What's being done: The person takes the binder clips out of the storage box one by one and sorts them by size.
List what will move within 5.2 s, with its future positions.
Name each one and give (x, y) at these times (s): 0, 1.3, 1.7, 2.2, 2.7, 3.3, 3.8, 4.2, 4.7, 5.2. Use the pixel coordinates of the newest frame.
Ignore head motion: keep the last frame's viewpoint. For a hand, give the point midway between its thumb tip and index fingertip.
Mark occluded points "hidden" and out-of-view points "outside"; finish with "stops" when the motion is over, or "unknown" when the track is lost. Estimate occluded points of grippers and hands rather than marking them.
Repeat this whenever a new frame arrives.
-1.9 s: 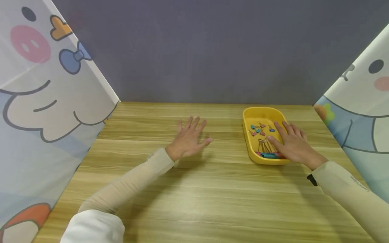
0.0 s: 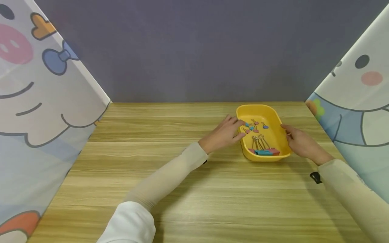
large blue binder clip: (263, 153) (263, 153) (263, 153) (264, 153) (265, 153) (260, 138) (241, 127) (232, 123) (224, 127) (223, 129)
left hand: (248, 130) (266, 157) (265, 156) (262, 156) (263, 155) (258, 140) (239, 129) (230, 125) (222, 128) (221, 129)

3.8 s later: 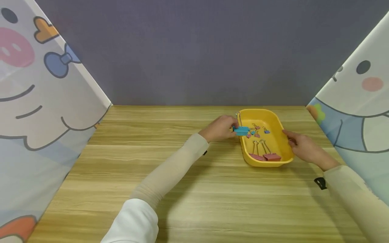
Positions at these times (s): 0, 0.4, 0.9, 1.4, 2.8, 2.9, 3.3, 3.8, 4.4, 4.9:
large blue binder clip: (242, 131) (233, 127) (225, 131) stops
left hand: (240, 133) (231, 129) (222, 131) (222, 133) (234, 127) (238, 128) (254, 136) (262, 143) (269, 151) (272, 158)

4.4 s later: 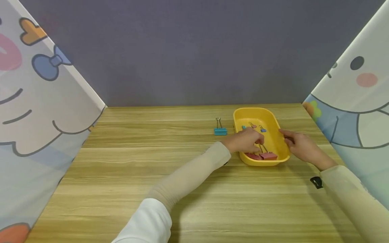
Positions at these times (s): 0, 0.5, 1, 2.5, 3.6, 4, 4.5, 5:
large pink binder clip: (269, 156) (269, 156) (271, 156) (266, 143) (241, 127) (217, 119) (207, 126) (205, 133)
left hand: (265, 150) (269, 157) (271, 159) (269, 146) (240, 129) (215, 122) (206, 127) (203, 134)

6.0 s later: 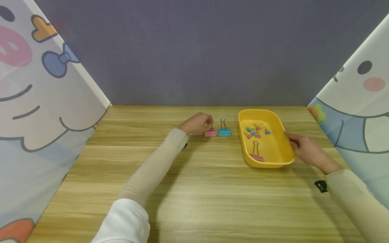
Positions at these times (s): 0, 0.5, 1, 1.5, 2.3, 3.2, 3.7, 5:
large pink binder clip: (257, 157) (257, 157) (257, 157) (257, 157) (257, 157) (259, 157) (260, 157) (260, 144)
left hand: (213, 127) (223, 126) (236, 128) (252, 138) (261, 154) (260, 158) (260, 157) (258, 143)

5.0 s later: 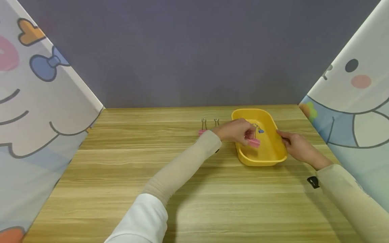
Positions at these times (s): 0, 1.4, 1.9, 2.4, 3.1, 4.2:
large pink binder clip: (253, 142) (209, 129) (192, 130) (189, 134) stops
left hand: (251, 142) (205, 131) (188, 132) (186, 135) (187, 131) (213, 122)

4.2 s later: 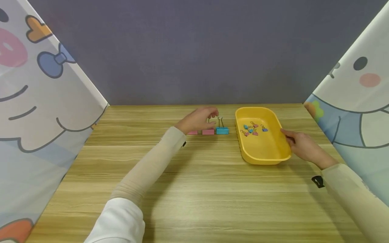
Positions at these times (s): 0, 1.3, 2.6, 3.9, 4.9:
left hand: (217, 120) (258, 135) (262, 133) (260, 135) (267, 134)

